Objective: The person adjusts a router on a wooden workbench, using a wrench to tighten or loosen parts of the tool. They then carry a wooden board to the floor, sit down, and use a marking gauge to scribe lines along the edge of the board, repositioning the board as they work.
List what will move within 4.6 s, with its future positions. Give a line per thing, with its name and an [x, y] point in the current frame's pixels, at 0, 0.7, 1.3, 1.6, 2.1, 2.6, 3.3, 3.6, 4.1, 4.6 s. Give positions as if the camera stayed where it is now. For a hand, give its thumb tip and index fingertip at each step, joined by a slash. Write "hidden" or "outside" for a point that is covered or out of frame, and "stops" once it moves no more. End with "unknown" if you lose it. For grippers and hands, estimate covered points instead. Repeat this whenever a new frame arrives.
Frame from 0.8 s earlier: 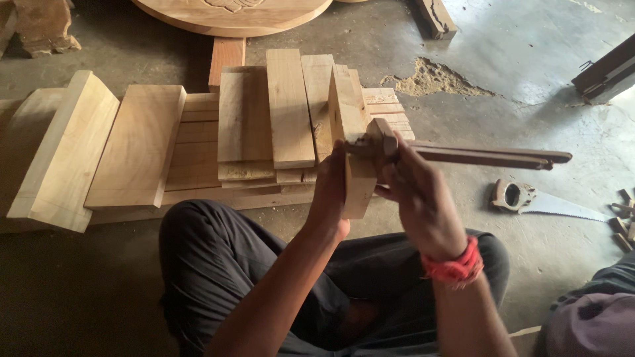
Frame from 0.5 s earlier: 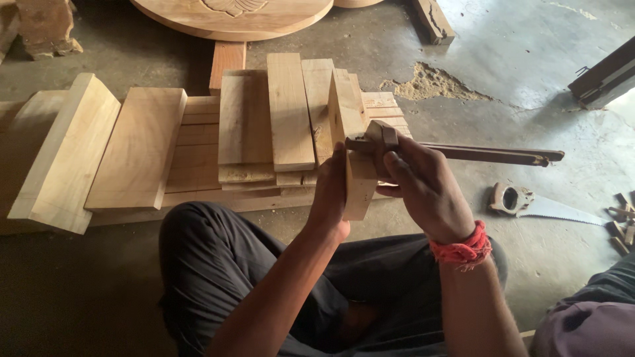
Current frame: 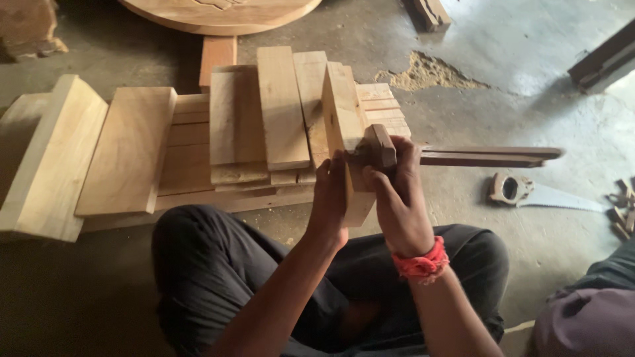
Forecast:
pale wooden board: [348, 139] [304, 164] [311, 162] [344, 148] [346, 137] [345, 137] [345, 136] [345, 136] [344, 136] [352, 134]
wooden marking gauge: [442, 156] [508, 202] [543, 174] [486, 152] [439, 149] [436, 160] [436, 164] [437, 167] [437, 174] [469, 145]
left hand: [335, 158]/[355, 157] [260, 217]/[305, 200] [284, 202]/[312, 204] [333, 177]/[349, 171] [331, 146]/[363, 146] [329, 148]/[356, 149] [328, 148]/[353, 146] [329, 147]/[352, 149] [328, 148]/[351, 147] [333, 138]/[329, 107]
right hand: [368, 171]/[379, 136] [469, 211]/[476, 193] [485, 186]/[484, 170] [458, 178]/[458, 148] [382, 178]/[385, 128] [377, 196]/[374, 134] [372, 215]/[376, 140] [372, 222]/[375, 141] [372, 235]/[378, 145] [399, 226]/[397, 111]

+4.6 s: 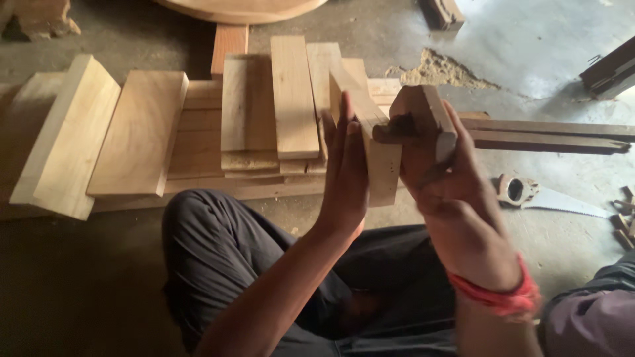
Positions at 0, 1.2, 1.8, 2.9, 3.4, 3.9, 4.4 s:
pale wooden board: [369, 124] [353, 273] [357, 265] [364, 243] [370, 235] [370, 231] [367, 228]
wooden marking gauge: [496, 134] [430, 176] [443, 167] [454, 139] [470, 132] [473, 126] [467, 128]
left hand: [351, 126]/[347, 97] [333, 168]/[362, 180] [348, 166]/[364, 164] [345, 138]/[364, 155] [347, 132]/[362, 144] stops
right hand: [421, 212]/[421, 100] [379, 213]/[382, 152] [389, 195]/[395, 134] [393, 168]/[397, 107] [405, 169]/[403, 94] [405, 173]/[401, 87] [396, 174]/[396, 90]

